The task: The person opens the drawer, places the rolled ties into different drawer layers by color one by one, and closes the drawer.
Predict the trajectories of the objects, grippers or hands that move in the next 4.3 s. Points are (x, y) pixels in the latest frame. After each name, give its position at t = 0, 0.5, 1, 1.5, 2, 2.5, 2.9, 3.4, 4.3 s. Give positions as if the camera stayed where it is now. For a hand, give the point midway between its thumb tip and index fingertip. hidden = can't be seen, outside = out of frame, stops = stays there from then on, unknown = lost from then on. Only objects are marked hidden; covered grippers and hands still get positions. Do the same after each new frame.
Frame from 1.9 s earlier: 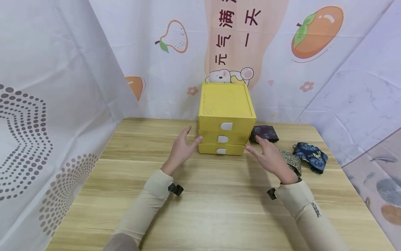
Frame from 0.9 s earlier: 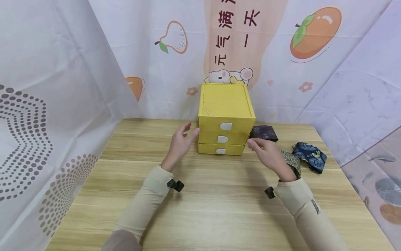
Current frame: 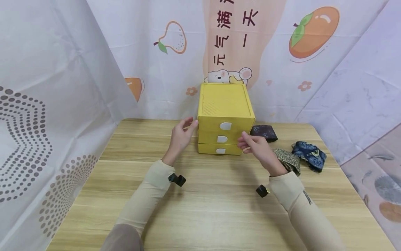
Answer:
left hand: (193, 119) (194, 116) (195, 114) (197, 112) stops
right hand: (240, 137) (235, 135) (229, 134) (227, 132) (226, 130) (225, 127) (224, 126) (224, 127) (225, 130)

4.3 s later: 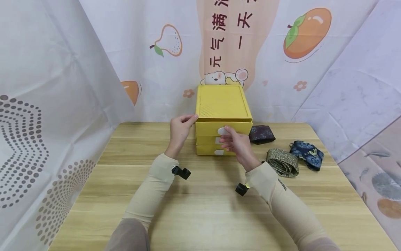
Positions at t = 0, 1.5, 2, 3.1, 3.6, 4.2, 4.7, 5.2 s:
yellow drawer with white handle: (223, 130) (224, 133) (225, 136) (225, 138) (225, 140) stops
right hand: (222, 131) (223, 140) (224, 143) (225, 147) (225, 150) (226, 154) (226, 156) (226, 158)

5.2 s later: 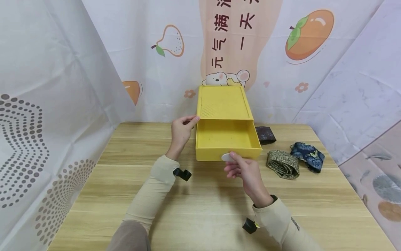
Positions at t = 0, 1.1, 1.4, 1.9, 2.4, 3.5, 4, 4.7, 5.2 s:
right hand: (227, 159) (227, 161) (227, 162) (227, 170) (236, 178) (248, 174) (256, 165) (265, 159) (272, 154)

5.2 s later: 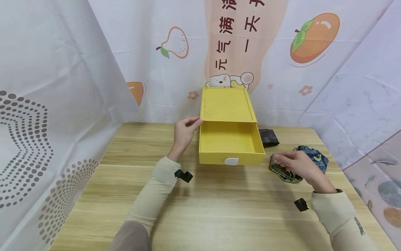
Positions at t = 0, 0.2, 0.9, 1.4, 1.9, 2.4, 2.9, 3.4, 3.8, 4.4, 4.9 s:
right hand: (275, 157) (279, 156) (289, 155) (295, 157) (298, 157) (301, 163) (299, 166) (295, 166) (294, 164) (286, 169) (287, 170)

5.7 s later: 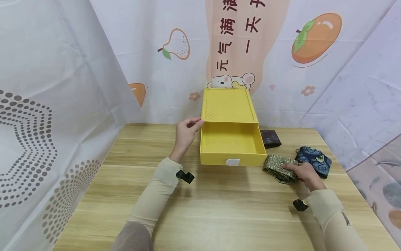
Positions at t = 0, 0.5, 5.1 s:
rolled olive green patterned tie: (279, 168) (280, 168) (293, 132)
right hand: (289, 168) (289, 168) (301, 131)

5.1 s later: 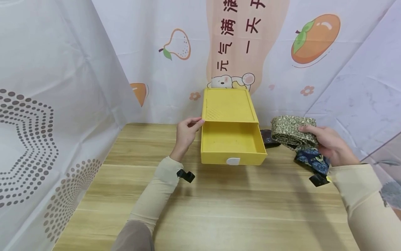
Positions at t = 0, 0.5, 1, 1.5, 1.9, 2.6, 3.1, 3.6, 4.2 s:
rolled olive green patterned tie: (293, 132) (288, 125) (271, 124) (251, 127) (237, 133) (225, 140) stops
right hand: (301, 130) (298, 124) (287, 123) (265, 127) (249, 133) (232, 142) (230, 138) (230, 142) (234, 134)

